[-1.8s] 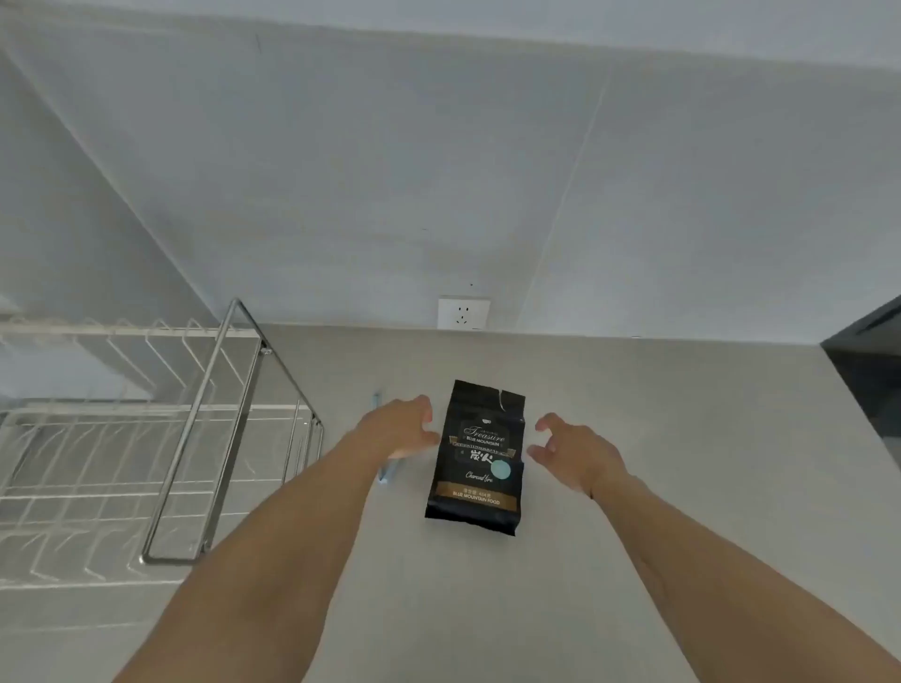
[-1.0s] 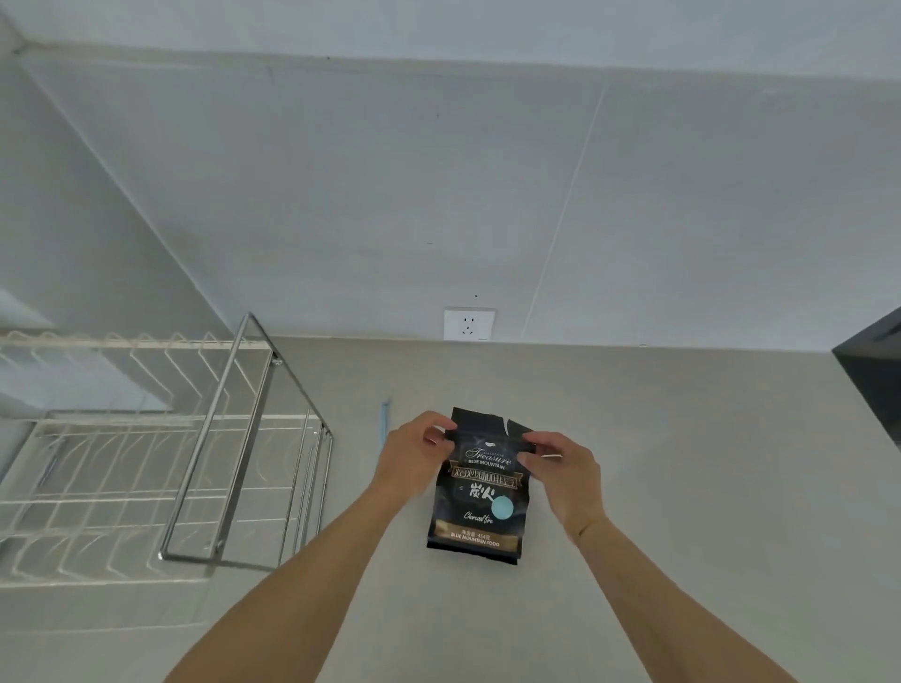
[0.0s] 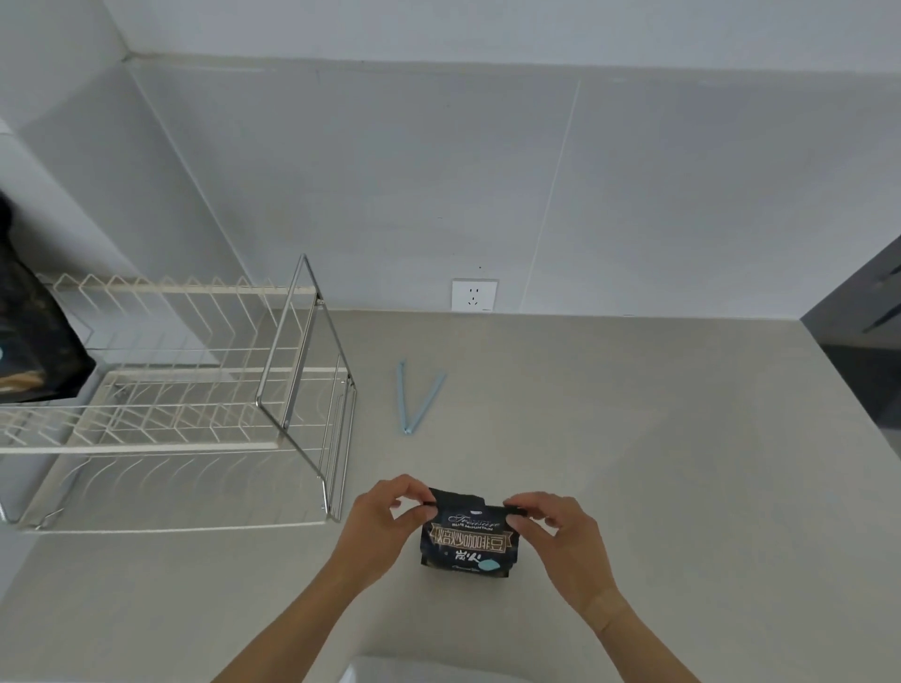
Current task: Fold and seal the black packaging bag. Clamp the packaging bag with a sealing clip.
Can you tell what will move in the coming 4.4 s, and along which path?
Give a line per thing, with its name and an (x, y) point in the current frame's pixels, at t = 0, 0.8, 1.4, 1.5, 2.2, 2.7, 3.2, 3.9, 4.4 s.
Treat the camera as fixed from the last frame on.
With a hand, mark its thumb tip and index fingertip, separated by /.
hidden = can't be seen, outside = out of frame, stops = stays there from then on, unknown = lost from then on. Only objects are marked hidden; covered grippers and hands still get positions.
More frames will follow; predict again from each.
light blue sealing clip: (415, 401) (415, 401) (415, 401) (415, 401) (415, 405) (417, 429) (468, 489) (491, 518) (495, 521)
left hand: (430, 506)/(431, 503) (466, 513)/(452, 517) (422, 505)/(433, 504) (420, 505)/(432, 499) (418, 440)/(409, 417) (395, 451)/(396, 446) (418, 525)/(420, 511) (436, 524)/(439, 496) (478, 525)/(480, 490)
right hand: (510, 520)/(504, 506) (482, 512)/(475, 513) (499, 525)/(507, 524) (502, 526)/(506, 520) (487, 540)/(492, 518) (488, 540)/(494, 523) (485, 538)/(491, 519) stops

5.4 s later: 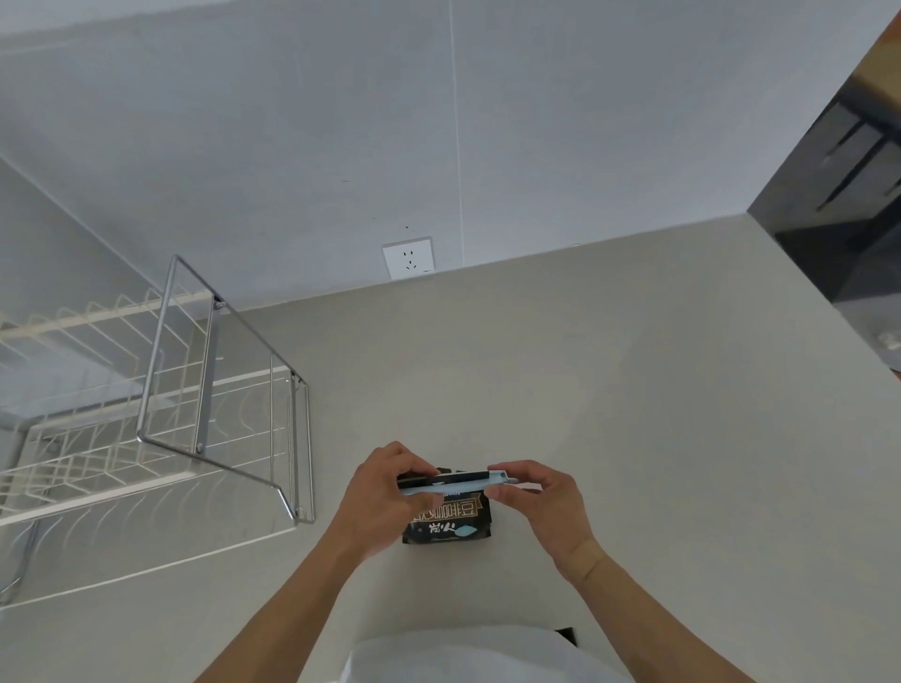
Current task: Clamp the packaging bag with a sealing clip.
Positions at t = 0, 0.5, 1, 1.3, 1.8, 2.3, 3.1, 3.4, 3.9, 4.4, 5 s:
small black coffee bag: (449, 511) (449, 511) (463, 512) (468, 513) (465, 514) (458, 512) (413, 519) (408, 524) (412, 523) (417, 528) (417, 535)
light blue sealing clip: (456, 484) (454, 483) (481, 481) (488, 482) (479, 494) (473, 496) (401, 500) (395, 505) (399, 506) (405, 513) (397, 524)
left hand: (442, 498)/(439, 478) (439, 497)/(436, 476) (473, 475)/(475, 466) (471, 472)/(476, 474) (454, 477)/(466, 480) (449, 484)/(454, 472) (396, 497)/(393, 477) (392, 495)/(389, 480) (391, 499)/(390, 483) (393, 508)/(393, 493) (399, 519)/(393, 501)
right hand: (487, 488)/(491, 471) (486, 486)/(490, 471) (481, 487)/(482, 463) (479, 485)/(481, 470) (471, 497)/(475, 481) (472, 499)/(475, 478) (403, 491)/(394, 486) (402, 491)/(393, 491) (405, 492)/(397, 498) (413, 498)/(402, 506) (399, 514)/(400, 520)

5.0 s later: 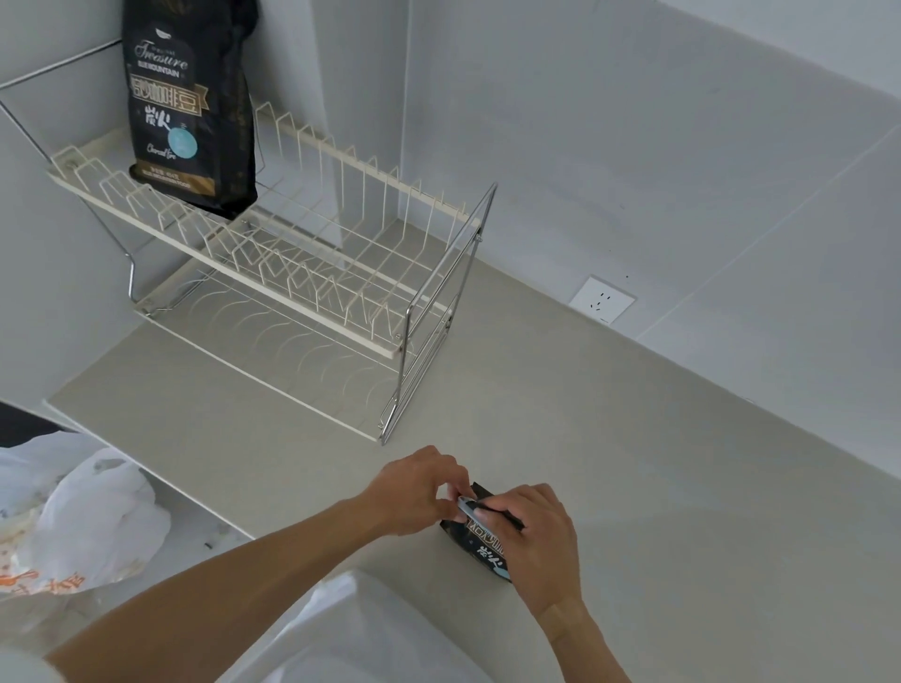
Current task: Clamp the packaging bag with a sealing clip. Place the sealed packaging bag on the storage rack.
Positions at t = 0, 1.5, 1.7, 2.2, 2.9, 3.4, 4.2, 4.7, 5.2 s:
small black coffee bag: (480, 537) (509, 544) (522, 555) (523, 553) (498, 527) (508, 558) (677, 484) (429, 183) (284, 154)
light blue sealing clip: (476, 515) (521, 543) (548, 562) (548, 560) (510, 523) (522, 553) (723, 466) (460, 156) (300, 133)
left hand: (470, 510)/(473, 490) (502, 524)/(512, 501) (539, 540)/(547, 527) (544, 535)/(544, 539) (446, 544)/(468, 483) (458, 571)/(476, 510) (561, 499)/(597, 440) (324, 221)/(352, 138) (224, 191)/(255, 124)
right hand: (480, 508)/(480, 515) (531, 577)/(550, 548) (529, 565)/(546, 541) (527, 555)/(539, 544) (499, 584)/(530, 532) (511, 620)/(547, 569) (671, 582)/(729, 528) (412, 260)/(476, 218) (287, 211)/(335, 166)

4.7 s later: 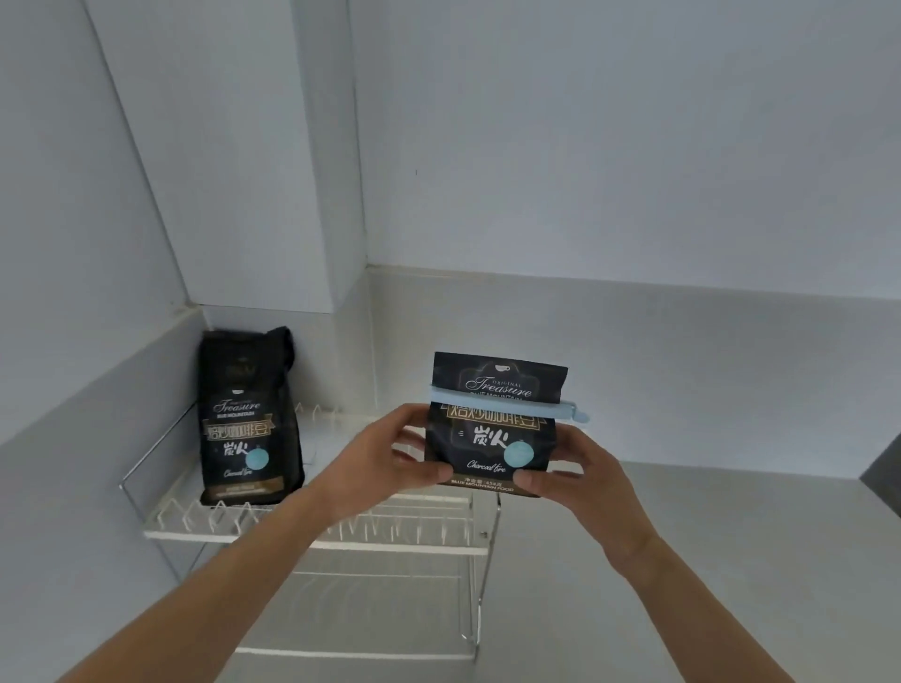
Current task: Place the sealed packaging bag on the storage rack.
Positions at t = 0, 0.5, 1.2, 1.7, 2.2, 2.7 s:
small black coffee bag: (494, 424) (360, 437) (360, 467) (358, 464) (365, 435) (366, 438)
light blue sealing clip: (507, 404) (368, 420) (370, 452) (368, 451) (378, 422) (378, 425)
left hand: (440, 471)/(438, 416) (322, 480)/(330, 424) (331, 482)/(334, 433) (341, 422)/(350, 416) (353, 388)/(357, 394) (348, 403)/(350, 401)
right hand: (506, 471)/(522, 431) (379, 475)/(397, 430) (384, 502)/(399, 459) (382, 504)/(396, 459) (385, 468)/(402, 432) (387, 465)/(405, 432)

